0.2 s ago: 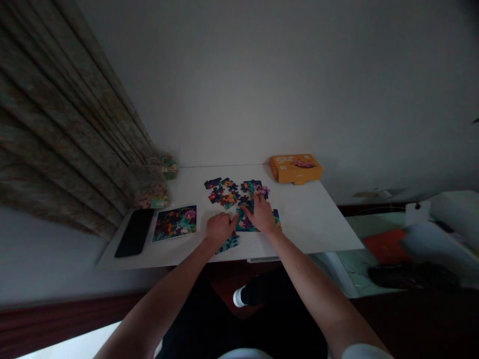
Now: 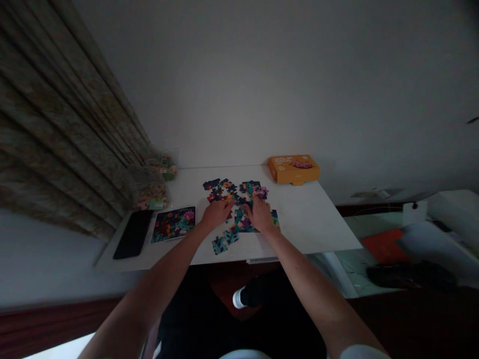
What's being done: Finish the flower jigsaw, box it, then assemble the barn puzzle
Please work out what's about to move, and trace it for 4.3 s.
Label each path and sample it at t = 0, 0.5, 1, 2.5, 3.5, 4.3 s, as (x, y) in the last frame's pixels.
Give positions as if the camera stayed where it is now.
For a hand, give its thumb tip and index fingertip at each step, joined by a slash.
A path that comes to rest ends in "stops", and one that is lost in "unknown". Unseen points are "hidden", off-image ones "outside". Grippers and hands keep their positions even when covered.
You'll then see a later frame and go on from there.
left hand: (234, 201)/(228, 216) (227, 192)/(225, 188) (219, 208)/(222, 199) (239, 227)/(238, 212) (248, 218)/(244, 210) (242, 227)/(240, 209)
right hand: (246, 204)/(250, 197) (248, 202)/(252, 195) (246, 188)/(249, 186) (252, 186)/(253, 181) (257, 220)/(264, 215) (258, 219)/(263, 217)

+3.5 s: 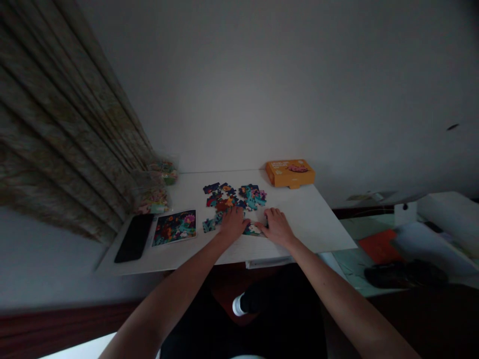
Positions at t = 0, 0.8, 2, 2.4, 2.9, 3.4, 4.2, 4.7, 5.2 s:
left hand: (247, 220)/(243, 213) (242, 229)/(239, 212) (226, 205)/(226, 199) (222, 211)/(222, 202) (221, 236)/(227, 231) (221, 206)/(223, 209) (243, 215)/(245, 210) (241, 227)/(241, 216) (242, 226)/(243, 216)
right hand: (256, 222)/(263, 217) (257, 221)/(262, 219) (240, 218)/(244, 215) (252, 206)/(248, 204) (252, 211)/(250, 206) (260, 206)/(262, 204) (263, 205)/(265, 204) (266, 200)/(271, 197) (294, 174)/(298, 177)

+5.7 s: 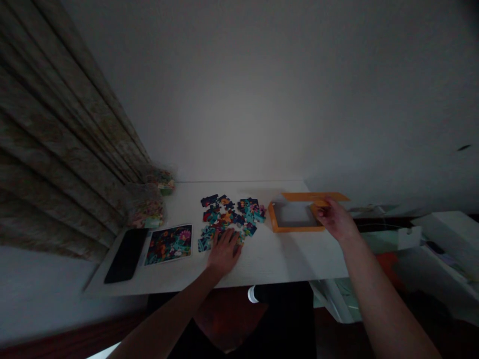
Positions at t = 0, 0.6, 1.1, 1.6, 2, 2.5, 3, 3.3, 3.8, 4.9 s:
flower jigsaw puzzle pieces: (229, 219) (229, 219) (231, 219) (231, 219) (231, 216) (240, 213) (299, 203) (300, 213) (223, 218) (224, 211)
left hand: (239, 245)/(241, 235) (240, 245)/(241, 234) (227, 223)/(215, 210) (225, 211)/(217, 209) (227, 210)/(221, 208) (227, 194)/(221, 195) (293, 192)/(287, 191) (294, 208)/(290, 209) (261, 215)/(263, 210) (217, 199)/(211, 192)
right hand: (323, 194)/(322, 200) (262, 233)/(262, 232) (239, 210)/(254, 201) (234, 204)/(247, 202) (233, 206)/(243, 205) (260, 191)/(268, 191) (300, 196)/(309, 196) (295, 202)/(303, 202) (292, 209)/(297, 210) (227, 212)/(238, 202)

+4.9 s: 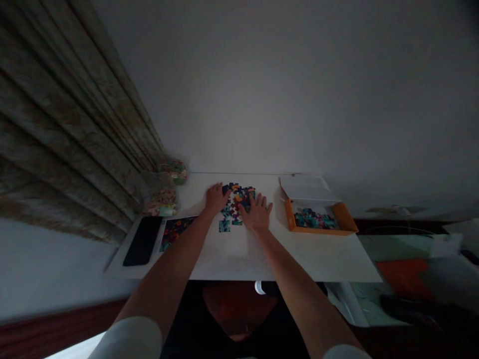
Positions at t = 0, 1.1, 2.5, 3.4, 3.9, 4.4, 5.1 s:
flower jigsaw puzzle pieces: (237, 203) (234, 218) (245, 231) (254, 245) stops
left hand: (229, 191)/(223, 184) (227, 206)/(226, 213) (235, 214)/(228, 217) (249, 197)/(252, 208) (300, 199)/(307, 201) (276, 211)/(282, 207) (233, 212)/(230, 200)
right hand: (240, 205)/(251, 194) (231, 195)/(232, 191) (241, 211)/(253, 208) (304, 199)/(307, 210) (308, 214)/(298, 212) (309, 215)/(305, 211) (305, 214)/(306, 210)

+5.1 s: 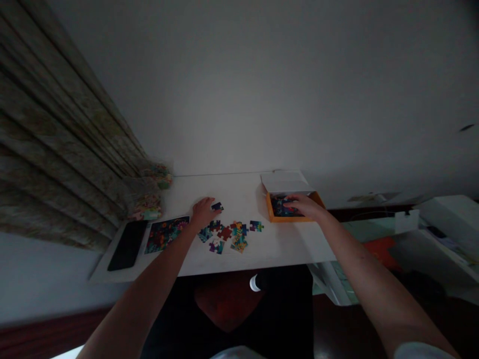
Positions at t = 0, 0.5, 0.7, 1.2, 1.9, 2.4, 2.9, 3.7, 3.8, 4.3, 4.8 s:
left hand: (218, 210)/(215, 200) (221, 212)/(219, 200) (222, 207)/(218, 198) (237, 221)/(238, 214) (207, 242)/(207, 226) (208, 230)/(210, 224) (207, 231)/(217, 216) (209, 247)/(217, 238) (210, 253)/(218, 240) (212, 259)/(220, 237) (216, 252)/(223, 238)
right hand: (282, 205)/(283, 202) (304, 201)/(303, 196) (299, 200)/(296, 197) (246, 223)/(248, 216) (258, 226)/(251, 221) (257, 233)/(254, 221) (240, 236)/(237, 224) (242, 231)/(243, 219) (242, 242)/(240, 227) (239, 260)/(239, 239) (237, 261)/(233, 236)

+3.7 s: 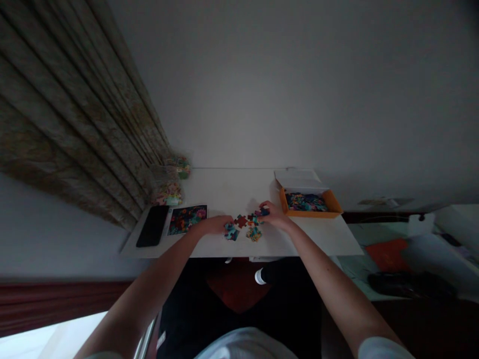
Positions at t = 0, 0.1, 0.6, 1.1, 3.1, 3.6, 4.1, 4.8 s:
flower jigsaw puzzle pieces: (244, 225) (244, 225) (244, 230) (244, 231) (294, 206) (299, 200) stops
left hand: (225, 234)/(232, 226) (226, 239)/(233, 228) (228, 245)/(234, 225) (232, 239)/(238, 227) (274, 216)/(270, 206) (273, 200)/(270, 194) (285, 188)/(281, 178) (288, 200)/(286, 194)
right hand: (257, 221)/(258, 210) (256, 231)/(255, 218) (253, 247)/(253, 229) (251, 249)/(248, 226) (288, 199)/(288, 199) (304, 204)/(303, 195) (307, 204)/(308, 198) (311, 197)/(311, 196)

